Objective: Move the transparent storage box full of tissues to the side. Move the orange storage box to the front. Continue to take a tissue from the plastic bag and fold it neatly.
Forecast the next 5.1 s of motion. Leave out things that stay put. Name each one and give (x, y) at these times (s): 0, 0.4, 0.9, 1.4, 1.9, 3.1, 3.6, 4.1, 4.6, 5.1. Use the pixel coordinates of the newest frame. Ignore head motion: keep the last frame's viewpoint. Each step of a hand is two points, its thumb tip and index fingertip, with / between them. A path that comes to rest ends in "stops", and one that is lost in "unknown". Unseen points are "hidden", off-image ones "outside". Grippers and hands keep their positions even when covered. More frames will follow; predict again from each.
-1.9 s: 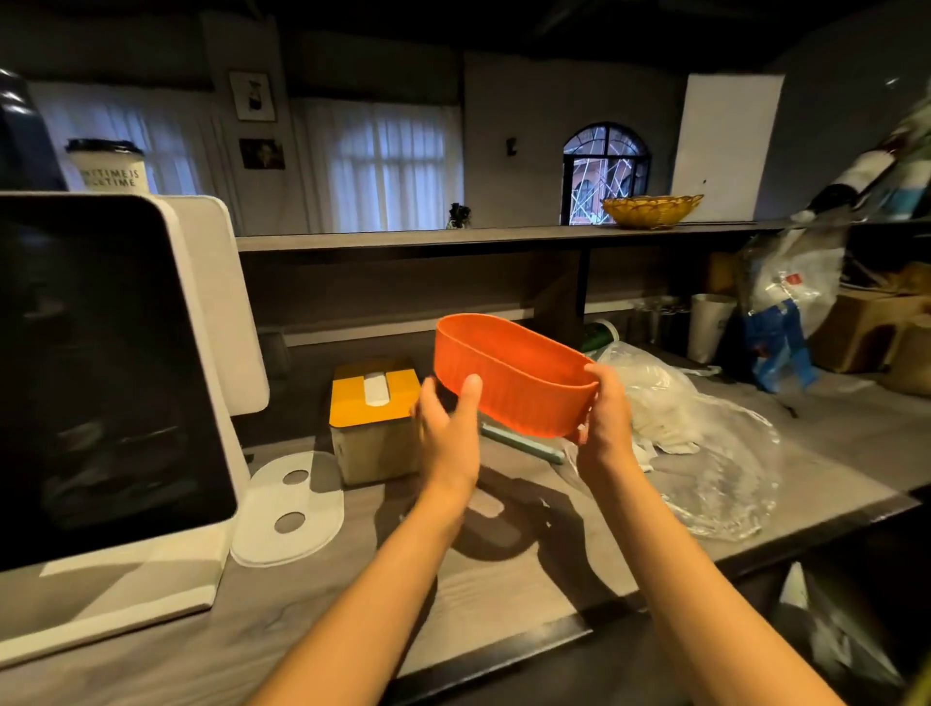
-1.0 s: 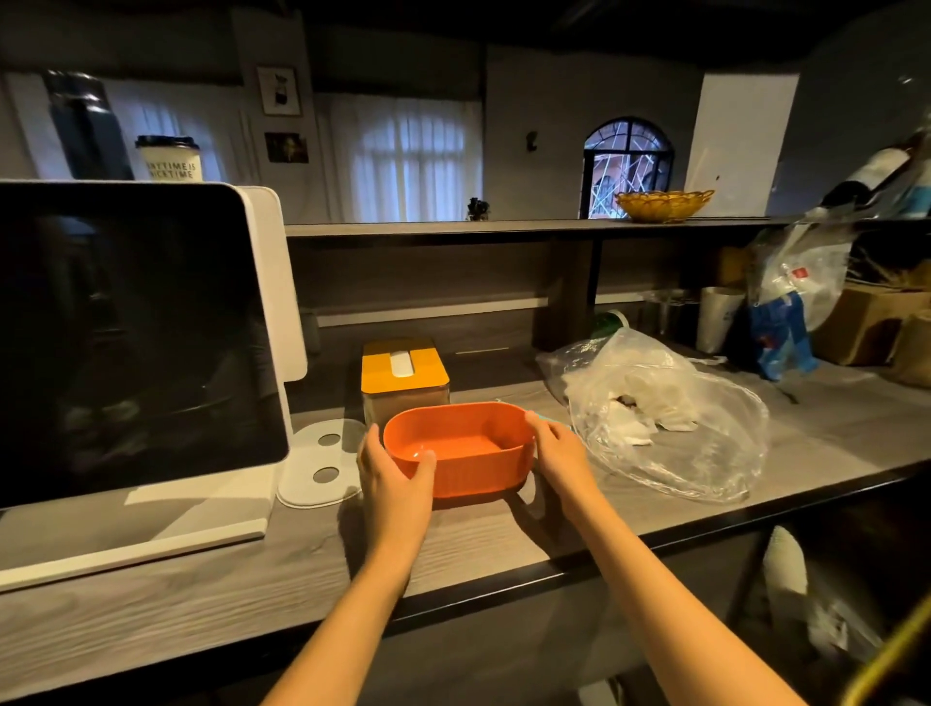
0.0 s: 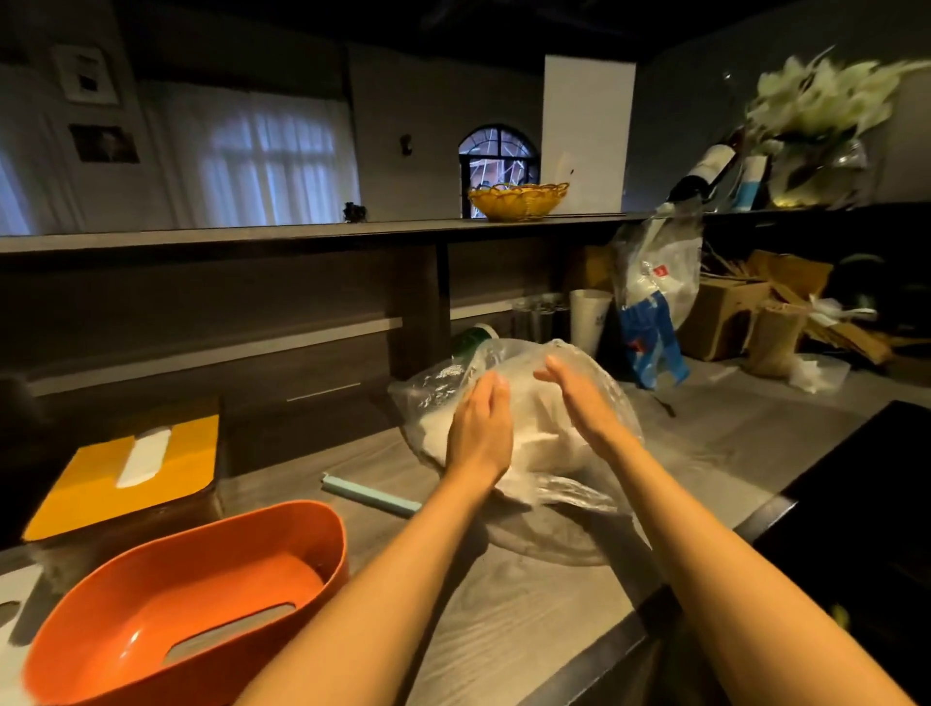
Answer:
stack of white tissues: hidden (517, 449) (509, 444) (492, 404) (457, 451) (456, 478) (457, 485) (425, 484) (449, 491) (442, 490)
left hand: (498, 378)/(500, 375) (480, 397)/(485, 394) (466, 398)/(478, 395) (425, 418)/(472, 417) (406, 456)/(452, 455) (440, 475)/(457, 459) (459, 473)/(463, 461) (420, 472)/(444, 467) (432, 452)/(465, 458) (437, 467)/(449, 458)
right hand: (541, 367)/(536, 366) (515, 428)/(537, 389) (511, 448)/(518, 416) (492, 367)/(491, 375) (473, 399)/(462, 413) (475, 448)/(472, 421) (465, 459)/(465, 422) (442, 507)/(440, 477) (483, 439)/(473, 443) (464, 470)/(459, 454)

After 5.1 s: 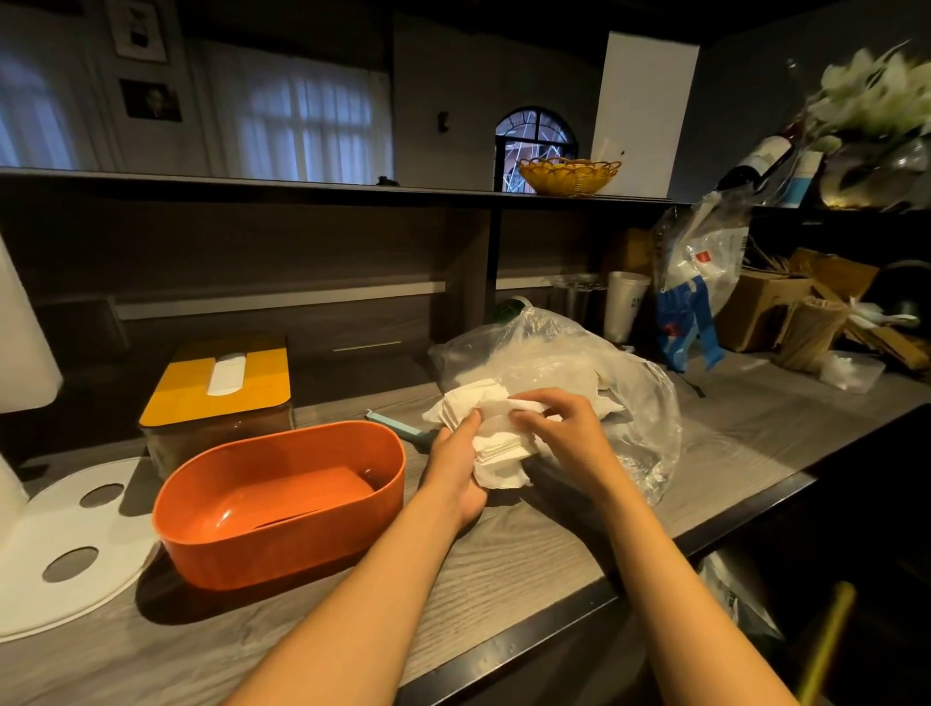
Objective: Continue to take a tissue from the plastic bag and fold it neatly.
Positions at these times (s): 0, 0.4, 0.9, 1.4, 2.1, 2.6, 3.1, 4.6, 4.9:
stack of white tissues: (487, 431) (499, 433) (509, 438) (512, 431) (491, 416) (511, 436) (534, 445) (519, 436) (519, 444)
left hand: (482, 411)/(492, 406) (491, 420)/(497, 409) (514, 433)/(510, 407) (520, 423)/(514, 390) (486, 387)/(500, 391) (497, 410)/(516, 408) (541, 435)/(541, 429) (490, 402)/(532, 417) (500, 404)/(530, 415)
right hand: (510, 414)/(506, 398) (575, 366)/(560, 365) (532, 383)/(526, 385) (524, 390)/(508, 399) (527, 386)/(494, 388) (533, 363)/(546, 343) (518, 326)/(533, 353) (526, 348)/(511, 342) (535, 390)/(511, 377)

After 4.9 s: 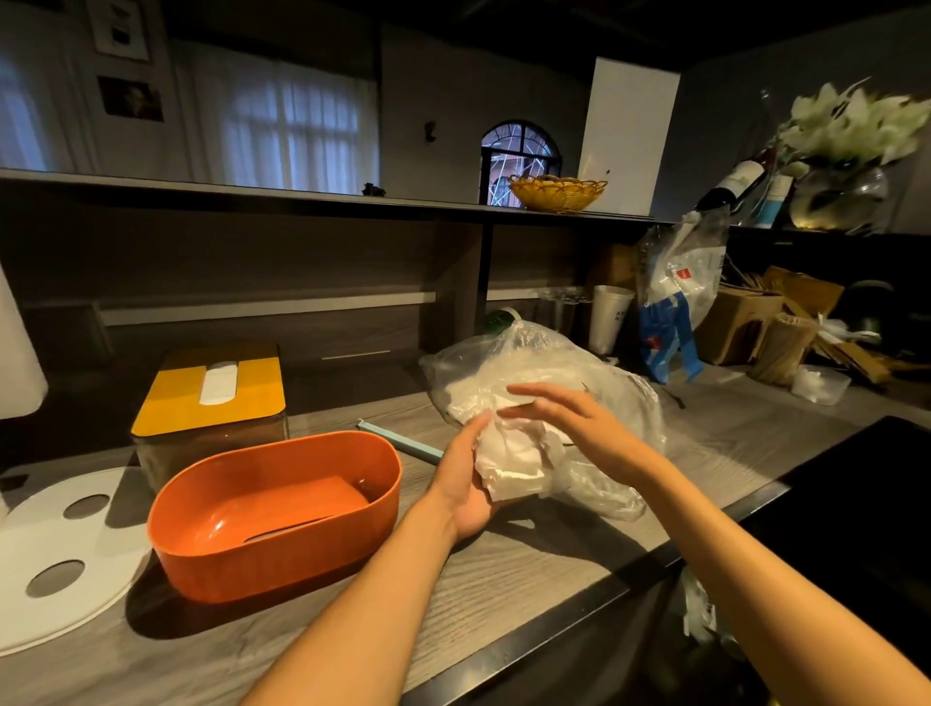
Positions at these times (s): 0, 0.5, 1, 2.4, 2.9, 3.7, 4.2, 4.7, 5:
stack of white tissues: (512, 454) (514, 438) (505, 429) (479, 441) (469, 431) (475, 437) (502, 425) (403, 547) (280, 612)
left hand: (494, 415)/(522, 426) (503, 427)/(516, 425) (467, 409)/(499, 417) (484, 423)/(481, 420) (465, 418)/(459, 410) (466, 394)/(484, 407) (493, 410)/(500, 410) (366, 558)/(340, 492) (245, 640)/(221, 564)
right hand: (529, 402)/(505, 389) (532, 381)/(532, 380) (526, 285)/(516, 284) (507, 435)/(490, 419) (518, 443)/(527, 446) (505, 429)/(499, 412) (511, 464)/(504, 442) (443, 555)/(426, 515) (315, 613)/(312, 547)

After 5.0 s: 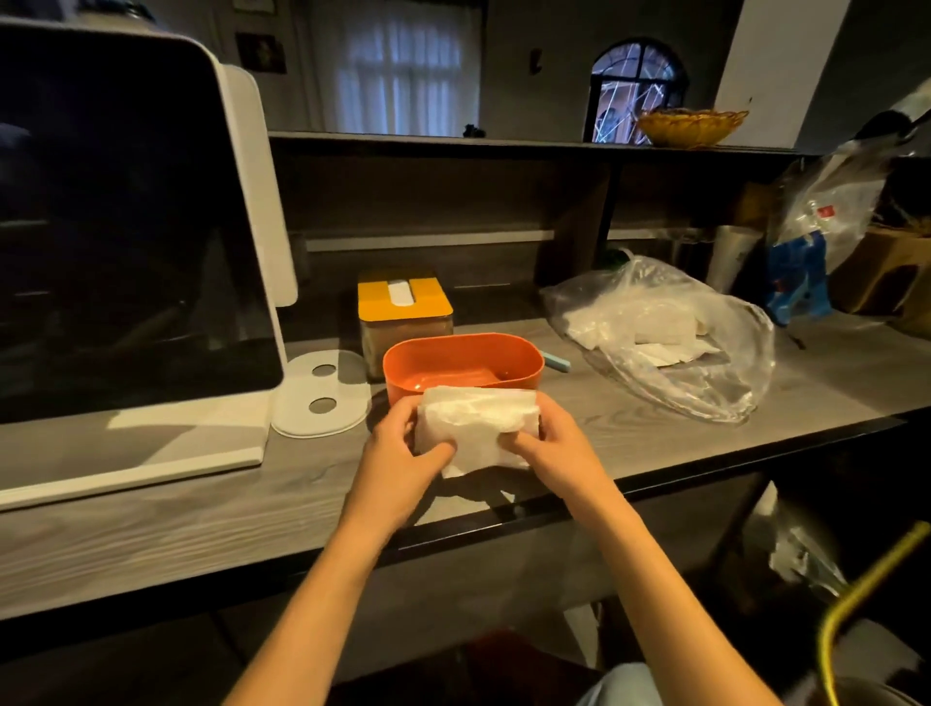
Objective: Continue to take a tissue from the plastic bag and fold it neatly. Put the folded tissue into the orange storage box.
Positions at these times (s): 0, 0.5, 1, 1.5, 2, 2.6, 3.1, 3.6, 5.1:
stack of white tissues: (477, 428) (464, 427) (466, 448) (464, 449) (466, 460) (454, 403) (448, 366) (441, 328) (415, 377)
left hand: (456, 441)/(442, 394) (435, 390)/(422, 393) (417, 394)/(425, 392) (421, 399)/(426, 393) (467, 398)/(467, 409) (434, 390)/(433, 378) (427, 330)/(435, 336) (396, 289)/(405, 325) (361, 314)/(384, 324)
right hand: (498, 432)/(496, 393) (471, 394)/(488, 380) (477, 394)/(482, 395) (476, 395)/(470, 398) (497, 371)/(489, 426) (464, 374)/(460, 351) (444, 326)/(447, 342) (428, 314)/(442, 316) (413, 300)/(414, 342)

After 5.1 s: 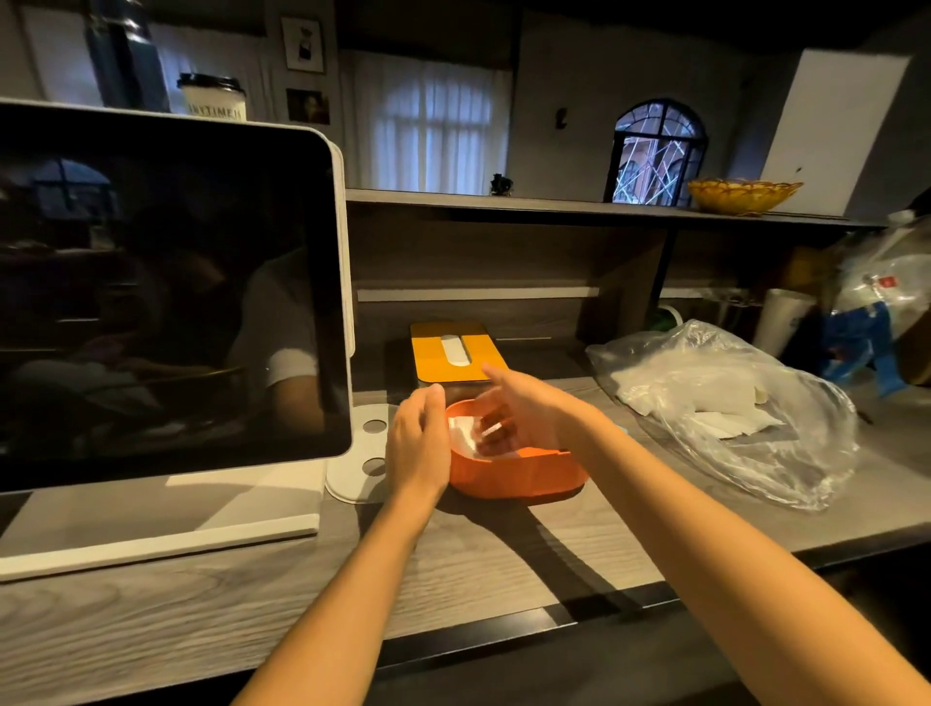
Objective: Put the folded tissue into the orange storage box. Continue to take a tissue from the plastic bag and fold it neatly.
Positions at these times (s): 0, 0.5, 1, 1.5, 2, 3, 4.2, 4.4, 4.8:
stack of white tissues: hidden hidden hidden (718, 393) (704, 401) (735, 364) (752, 380) (700, 397) (683, 401)
left hand: (430, 381)/(450, 390) (629, 328)/(661, 324) (731, 359)/(736, 357) (700, 354)/(685, 347) (687, 348)/(676, 358) (696, 364)/(684, 365) (654, 390)/(660, 388) (644, 385)/(664, 388) (653, 368)/(687, 378)
right hand: (479, 365)/(473, 405) (714, 306)/(669, 317) (789, 360)/(756, 371) (738, 354)/(722, 361) (701, 402)/(710, 381) (751, 320)/(730, 357) (750, 379)/(732, 375) (723, 381)/(703, 379) (694, 387)/(682, 379)

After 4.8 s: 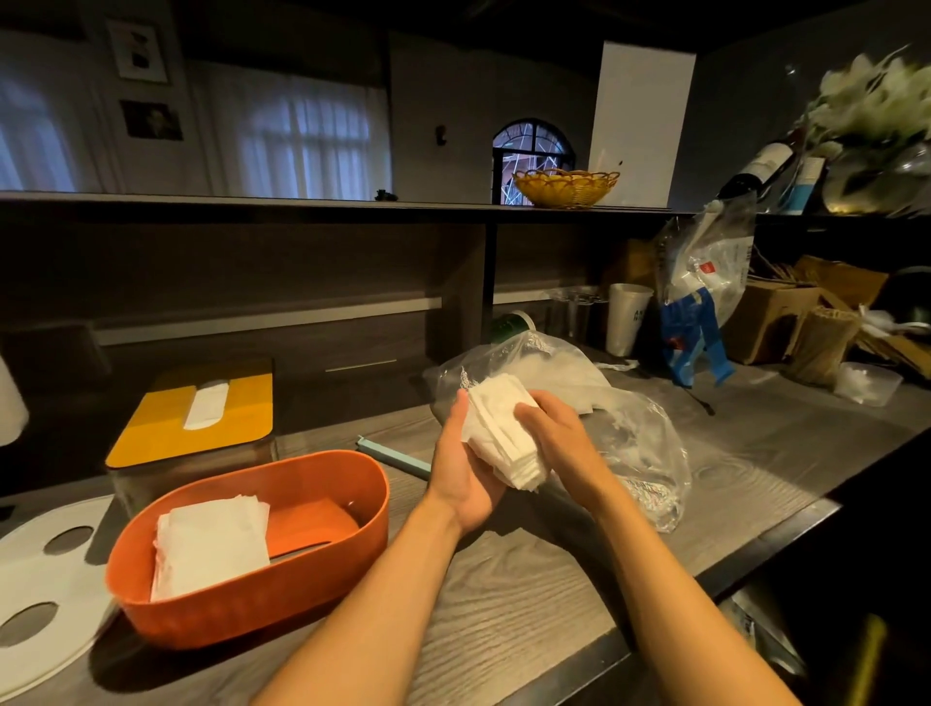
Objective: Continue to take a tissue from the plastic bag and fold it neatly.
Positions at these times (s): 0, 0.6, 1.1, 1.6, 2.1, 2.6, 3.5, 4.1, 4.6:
stack of white tissues: (503, 429) (515, 418) (537, 466) (520, 514) (501, 525) (504, 534) (505, 546) (513, 547) (345, 464)
left hand: (464, 393)/(511, 398) (481, 396)/(513, 397) (534, 470)/(523, 434) (493, 510)/(478, 466) (462, 474)/(462, 458) (455, 473)/(466, 470) (460, 480)/(476, 485) (512, 525)/(511, 488) (328, 468)/(333, 455)
right hand: (516, 409)/(504, 400) (521, 406)/(513, 406) (540, 434)/(546, 416) (534, 509)/(537, 485) (534, 467)/(533, 477) (539, 478)/(525, 498) (521, 477)/(520, 520) (566, 456)/(529, 491) (379, 409)/(385, 400)

